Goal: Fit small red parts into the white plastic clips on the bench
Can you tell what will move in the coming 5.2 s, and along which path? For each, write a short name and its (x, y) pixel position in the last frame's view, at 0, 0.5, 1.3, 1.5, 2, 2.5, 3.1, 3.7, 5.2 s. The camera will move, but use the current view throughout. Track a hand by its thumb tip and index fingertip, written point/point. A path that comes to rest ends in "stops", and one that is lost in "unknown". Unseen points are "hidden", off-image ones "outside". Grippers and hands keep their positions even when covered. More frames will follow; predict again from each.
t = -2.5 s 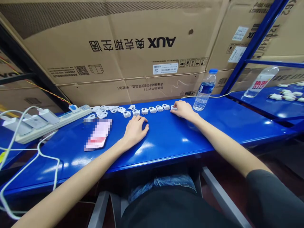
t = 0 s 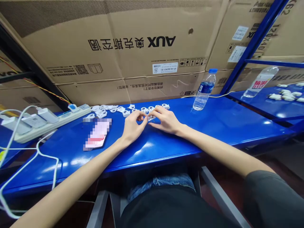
white plastic clip: (151, 117) (150, 118) (151, 117) (154, 111) (168, 101) (173, 104) stops
white plastic clip: (166, 106) (166, 106) (166, 106) (166, 106) (166, 106) (166, 106) (166, 106) (166, 106) (149, 117)
left hand: (147, 117)/(147, 118) (146, 117)/(146, 119) (145, 118)/(146, 119) (145, 117)/(146, 119) (147, 117)/(148, 119) (149, 121)/(149, 122) (149, 123)/(150, 124) (149, 124)/(150, 125) (146, 118)/(145, 119)
right hand: (149, 123)/(148, 116) (149, 124)/(148, 118) (150, 123)/(149, 116) (153, 118)/(152, 111) (167, 105)/(168, 102) (173, 107)/(173, 104) (172, 108)/(173, 106) (171, 109)/(172, 105) (151, 122)/(148, 118)

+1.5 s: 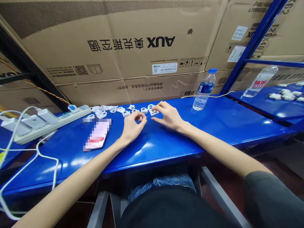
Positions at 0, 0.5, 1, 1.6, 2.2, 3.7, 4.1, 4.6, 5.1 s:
white plastic clip: (153, 111) (168, 101) (172, 104) (172, 106) (172, 106) (172, 106) (172, 106) hidden hidden
white plastic clip: (165, 107) (165, 107) (165, 107) (165, 107) (165, 107) (149, 117) (148, 118) (152, 107) (167, 104)
left hand: (145, 117)/(146, 119) (147, 118)/(148, 119) (149, 121)/(149, 122) (149, 123)/(150, 124) (149, 124)/(150, 126) (146, 118)/(145, 119) (145, 119)/(145, 120) (144, 118)/(144, 120) (146, 123)/(146, 125)
right hand: (152, 118)/(152, 112) (167, 106)/(168, 102) (173, 107)/(173, 104) (172, 108)/(173, 106) (171, 109)/(172, 105) (151, 123)/(148, 118) (151, 123)/(147, 120) (155, 114)/(153, 110) (168, 109)/(168, 105)

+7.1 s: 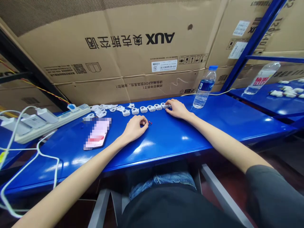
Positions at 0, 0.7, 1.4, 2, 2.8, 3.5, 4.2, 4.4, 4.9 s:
white plastic clip: (158, 107) (158, 107) (151, 106) (147, 114) (148, 115) (147, 115) (147, 115) (148, 115) (158, 104)
left hand: (147, 124)/(147, 125) (147, 123)/(148, 125) (141, 118)/(142, 117) (144, 117)/(143, 117) (144, 115)/(142, 116) (143, 115)/(143, 115) (144, 115)/(143, 115) (144, 115)/(143, 115) (147, 118)/(147, 119)
right hand: (167, 109)/(165, 106) (158, 111)/(159, 107) (154, 113)/(151, 107) (150, 119)/(146, 114) (150, 119)/(146, 116) (149, 119)/(145, 116) (149, 119)/(145, 116) (150, 119)/(146, 116) (159, 109)/(158, 105)

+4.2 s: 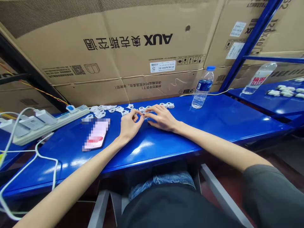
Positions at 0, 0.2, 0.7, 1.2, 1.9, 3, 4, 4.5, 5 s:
white plastic clip: (146, 116) (147, 116) (157, 104) (157, 107) hidden (155, 106) hidden hidden hidden
white plastic clip: (150, 109) (150, 109) (150, 109) (150, 109) (150, 109) (150, 112) (146, 114) (149, 106) (150, 106)
left hand: (143, 116)/(142, 116) (143, 115)/(142, 115) (146, 119)/(146, 119) (147, 122)/(147, 124) (146, 124)/(147, 123) (141, 121)/(144, 120) (143, 115)/(142, 116) (145, 118)/(145, 120) (148, 122)/(148, 123)
right hand: (148, 120)/(144, 117) (149, 119)/(145, 116) (158, 109)/(157, 105) (158, 110)/(157, 107) (154, 113)/(151, 107) (153, 117)/(152, 114) (150, 118)/(147, 114) (152, 113)/(149, 110) (153, 111)/(152, 111)

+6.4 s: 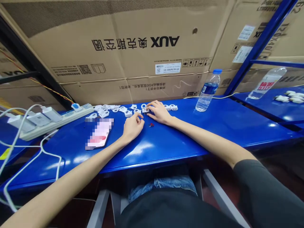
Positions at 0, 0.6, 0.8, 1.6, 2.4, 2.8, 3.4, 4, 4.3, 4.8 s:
white plastic clip: (137, 111) (137, 111) (137, 111) (137, 111) (137, 111) (137, 111) (137, 111) (137, 112) (140, 109) (145, 112)
left hand: (141, 120)/(143, 118) (142, 116)/(141, 111) (143, 116)/(143, 113) (143, 114)/(143, 115) (147, 123)/(147, 124) (145, 125)/(146, 125) (142, 123)/(142, 123) (138, 122)/(137, 123) (139, 121)/(139, 122) (144, 118)/(143, 116)
right hand: (148, 113)/(146, 111) (150, 114)/(148, 113) (150, 115)/(148, 114) (150, 114)/(148, 113) (151, 114)/(149, 113) (149, 112)/(148, 111) (149, 111)/(147, 109) (139, 113)/(139, 113) (145, 111)/(144, 110) (151, 114)/(149, 113)

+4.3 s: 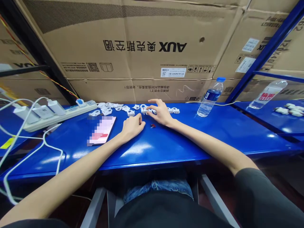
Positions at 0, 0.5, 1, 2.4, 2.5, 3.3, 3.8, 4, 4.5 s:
white plastic clip: (144, 110) (149, 112) (148, 113) (149, 113) (149, 113) (153, 109) (152, 108) (151, 108) (146, 110)
left hand: (141, 121)/(141, 122) (146, 118)/(145, 116) (144, 117)/(144, 117) (146, 116)/(145, 117) (146, 117)/(146, 117) (150, 125)/(150, 125) (147, 125)/(148, 124) (145, 123)/(146, 122) (144, 123)/(145, 121)
right hand: (148, 112)/(147, 110) (154, 115)/(152, 114) (153, 116)/(150, 116) (154, 116)/(151, 116) (154, 116)/(152, 117) (157, 113)/(156, 112) (156, 113)/(155, 112) (155, 113)/(154, 111) (143, 111)/(143, 110)

